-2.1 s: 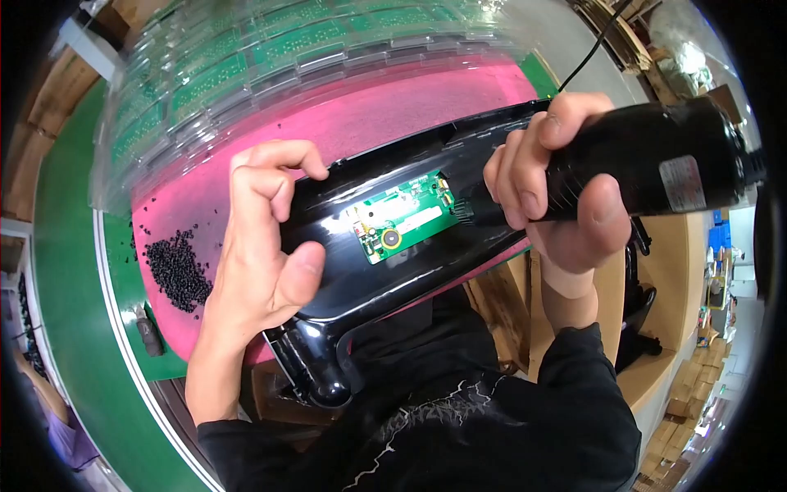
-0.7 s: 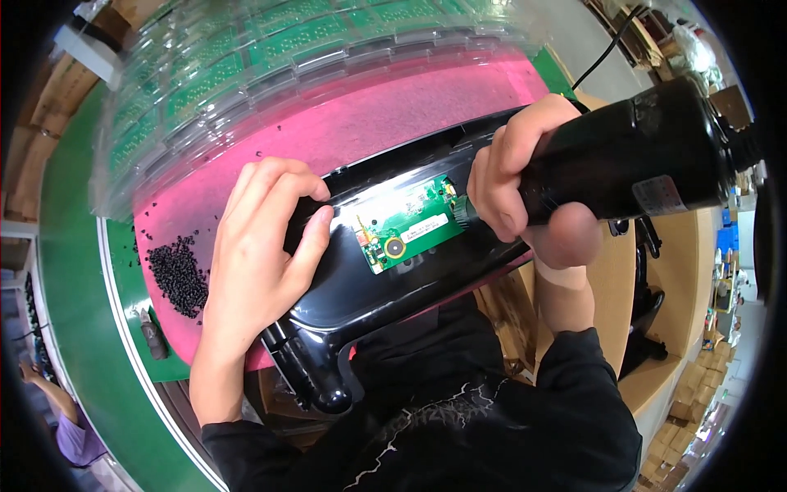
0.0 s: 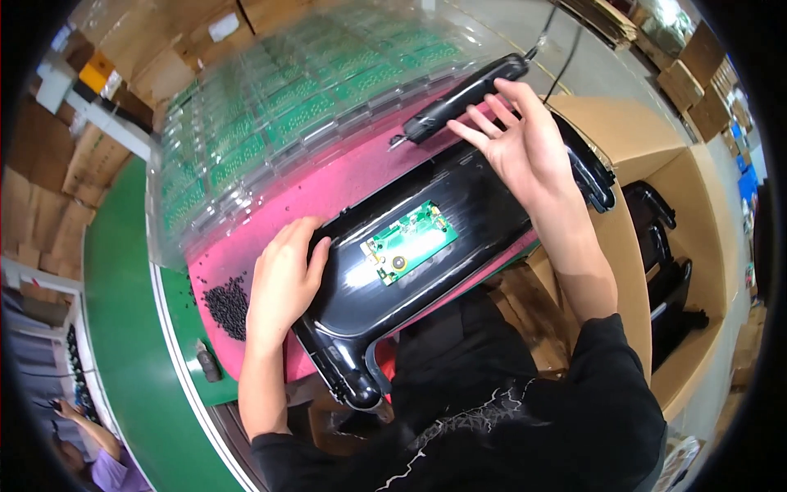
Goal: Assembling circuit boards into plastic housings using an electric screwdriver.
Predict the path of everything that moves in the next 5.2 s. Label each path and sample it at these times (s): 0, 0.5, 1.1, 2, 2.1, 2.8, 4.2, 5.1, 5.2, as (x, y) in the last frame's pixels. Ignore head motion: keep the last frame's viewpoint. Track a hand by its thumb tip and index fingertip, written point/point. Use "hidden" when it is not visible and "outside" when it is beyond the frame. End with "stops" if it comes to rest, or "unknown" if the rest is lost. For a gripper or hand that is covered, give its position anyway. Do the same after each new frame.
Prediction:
black plastic housing with circuit board: (424, 240) (443, 206) (136, 383) (199, 491) stops
black plastic housing: (647, 224) (647, 224) (647, 224) (629, 228) (631, 225) (663, 200) (426, 251) (424, 236) (424, 236)
green circuit board: hidden hidden hidden hidden hidden hidden (201, 94) (405, 305) (413, 325)
left hand: (331, 242)/(321, 222) (305, 279)/(299, 274) (162, 418)/(157, 403) (464, 447)/(492, 421) (495, 457)/(521, 431) (521, 343)/(518, 327) (347, 243)/(340, 225) (385, 329)/(413, 308) (389, 345)/(419, 322)
right hand: (501, 81)/(491, 87) (473, 491)/(492, 469) outside (614, 247)/(618, 221) (610, 251)/(614, 226) (664, 206)/(666, 185) (199, 105)/(188, 88) (435, 295)/(413, 252) (447, 304)/(430, 281)

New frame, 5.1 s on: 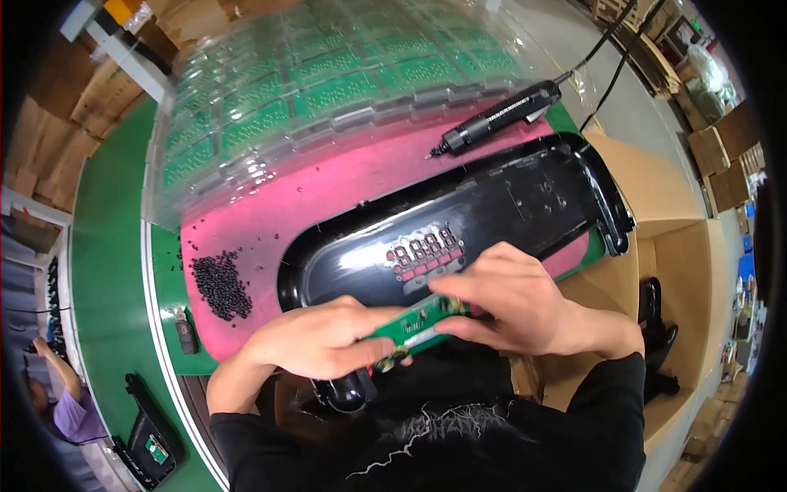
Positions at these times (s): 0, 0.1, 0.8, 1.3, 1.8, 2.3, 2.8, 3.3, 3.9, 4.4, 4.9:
black electric screwdriver: (498, 118) (498, 118) (498, 118) (498, 118) (498, 118) (498, 118) (498, 118) (500, 89) (468, 245) (486, 287) (575, 196)
green circuit board: (416, 327) (417, 348) (436, 283) (421, 250) (423, 248) (425, 246) (419, 250) stops
left hand: (387, 344)/(419, 327) (387, 360)/(422, 342) (389, 324)/(397, 256) (387, 297)/(377, 238) (388, 300)/(380, 240) (393, 297)/(389, 236) (292, 222)/(283, 211) (275, 220)/(273, 213) (377, 275)/(360, 258) (386, 304)/(385, 284) (367, 268)/(362, 261)
right hand: (448, 322)/(441, 278) (456, 332)/(448, 308) (489, 306)/(477, 238) (471, 263)/(451, 206) (472, 264)/(453, 208) (481, 262)/(460, 205) (543, 148)/(539, 106) (495, 79)/(516, 50) (701, 285)/(568, 162) (677, 353)/(556, 260) (641, 231)/(526, 148)

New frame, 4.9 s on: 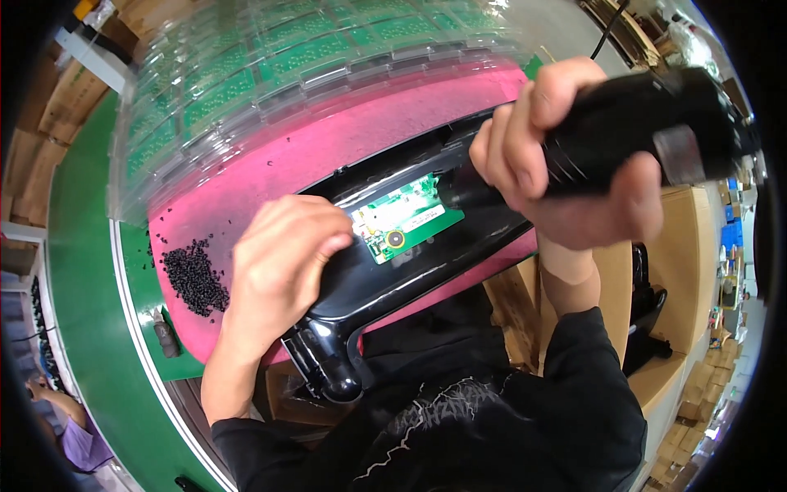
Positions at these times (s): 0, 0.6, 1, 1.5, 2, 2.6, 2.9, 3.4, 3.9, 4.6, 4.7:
black electric screwdriver: (590, 141) (540, 101) (526, 92) (511, 219) (459, 260) (426, 211) (457, 153) (440, 118) (485, 214) (525, 293) (528, 297)
left hand: (348, 241)/(343, 233) (356, 268)/(351, 263) (351, 268)/(349, 261) (367, 259)/(367, 245) (368, 261)/(360, 248) (355, 245)/(344, 238) (351, 234)/(335, 235) (348, 233)/(338, 225) (356, 234)/(349, 223) (371, 260)/(367, 244) (372, 259)/(368, 242)
right hand: (666, 180)/(529, 92) (578, 82)/(484, 75) (537, 102)/(457, 87) (717, 288)/(628, 155) (654, 380)/(630, 227) (607, 329)/(438, 141) (506, 193)/(393, 124) (374, 189)/(348, 130) (706, 237)/(546, 125) (674, 396)/(684, 266) (672, 398)/(681, 270)

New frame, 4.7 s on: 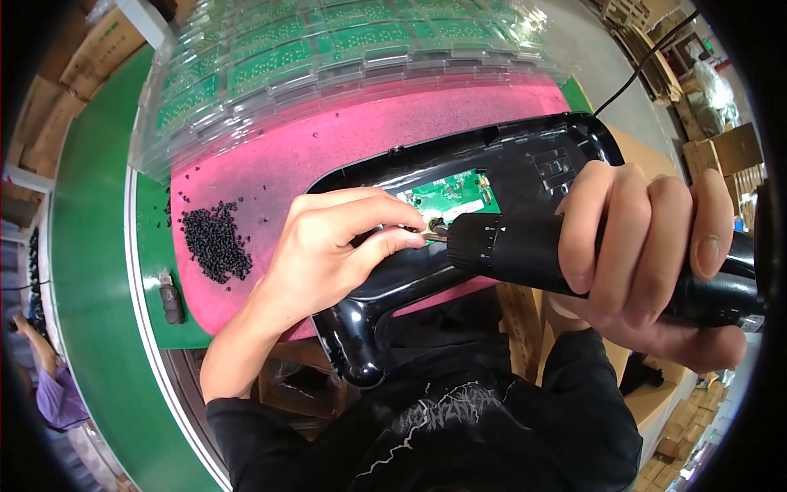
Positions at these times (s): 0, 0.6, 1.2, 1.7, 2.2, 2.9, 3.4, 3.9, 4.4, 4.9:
black electric screwdriver: (609, 258) (596, 226) (569, 212) (576, 243) (596, 253) (611, 158) (592, 119) (528, 74) (530, 83) (533, 92)
black plastic housing: (455, 215) (455, 215) (455, 215) (455, 215) (455, 215) (455, 215) (474, 216) (493, 195) (478, 68) (177, 209)
green circuit board: (449, 202) (449, 202) (449, 202) (449, 202) (449, 202) (449, 202) (467, 208) (447, 223) (265, 274) (139, 311)
black plastic housing: hidden hidden hidden hidden hidden hidden hidden (656, 323) (656, 323) (597, 290)
left hand: (416, 240)/(416, 222) (412, 232)/(405, 224) (402, 214)/(386, 211) (397, 239)/(397, 223) (408, 248)/(416, 224) (398, 254)/(408, 217) (362, 192)/(372, 153) (369, 202)/(354, 180) (203, 245)/(195, 226) (139, 268)/(128, 249)
right hand: (697, 372)/(706, 256) (682, 318)/(573, 171) (591, 312)/(497, 181) (621, 379)/(539, 219) (680, 382)/(650, 233) (644, 155)/(550, 123) (581, 153)/(527, 117) (559, 62)/(543, 66) (680, 206)/(662, 213) (590, 294)/(603, 295)

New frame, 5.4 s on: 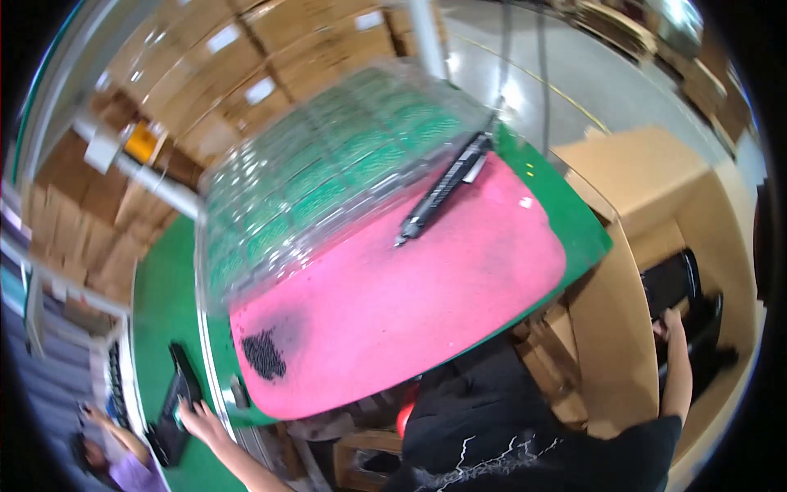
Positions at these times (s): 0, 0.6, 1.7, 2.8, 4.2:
black plastic housing: (175, 412) (215, 486) stops
green circuit board: (180, 416) (218, 490) stops
black plastic housing: (667, 293) (581, 213) (423, 299) (455, 221) (455, 221)
clear plastic tray: (326, 166) (326, 166) (255, 177) hidden hidden
left hand: (193, 405)/(184, 401) (319, 300)/(313, 270) (343, 303)/(344, 280) (301, 271)/(306, 258) (405, 249)/(412, 220)
right hand: (668, 300)/(665, 301) (621, 256)/(615, 261) (302, 124)/(284, 122) unknown

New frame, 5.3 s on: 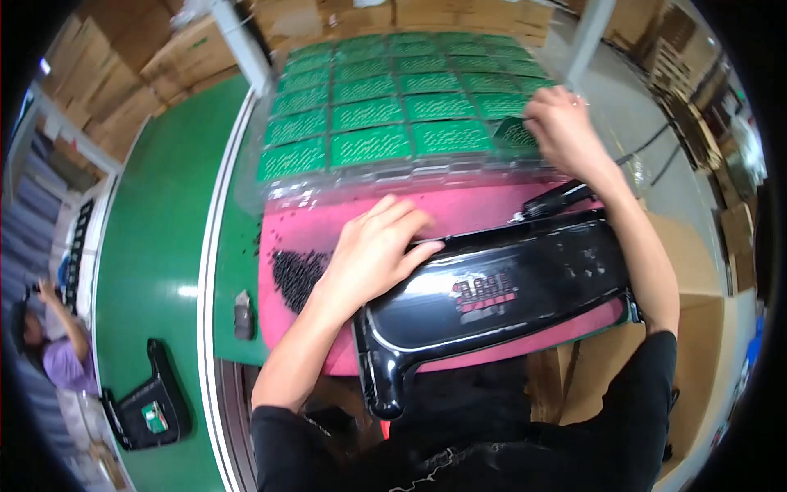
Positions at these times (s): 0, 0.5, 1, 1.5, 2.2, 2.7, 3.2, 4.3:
black electric screwdriver: (559, 198) (559, 198) (559, 198) (559, 198) (559, 198) (559, 198) (559, 198) (580, 223)
green circuit board: (516, 135) (532, 281) (497, 292) (489, 312) (481, 285) stops
left hand: (435, 247)/(426, 224) (471, 359)/(505, 259) (447, 325)/(471, 253) (438, 340)/(468, 281) (434, 325)/(450, 267) (437, 326)/(451, 268) (359, 237)/(356, 218) (439, 269)/(448, 255)
right hand: (534, 120)/(531, 113) (541, 268)/(531, 254) (533, 291)/(541, 259) (528, 346)/(526, 289) (518, 304)/(513, 259) (518, 304)/(512, 257) (595, 219)/(599, 180) (655, 186)/(603, 158)

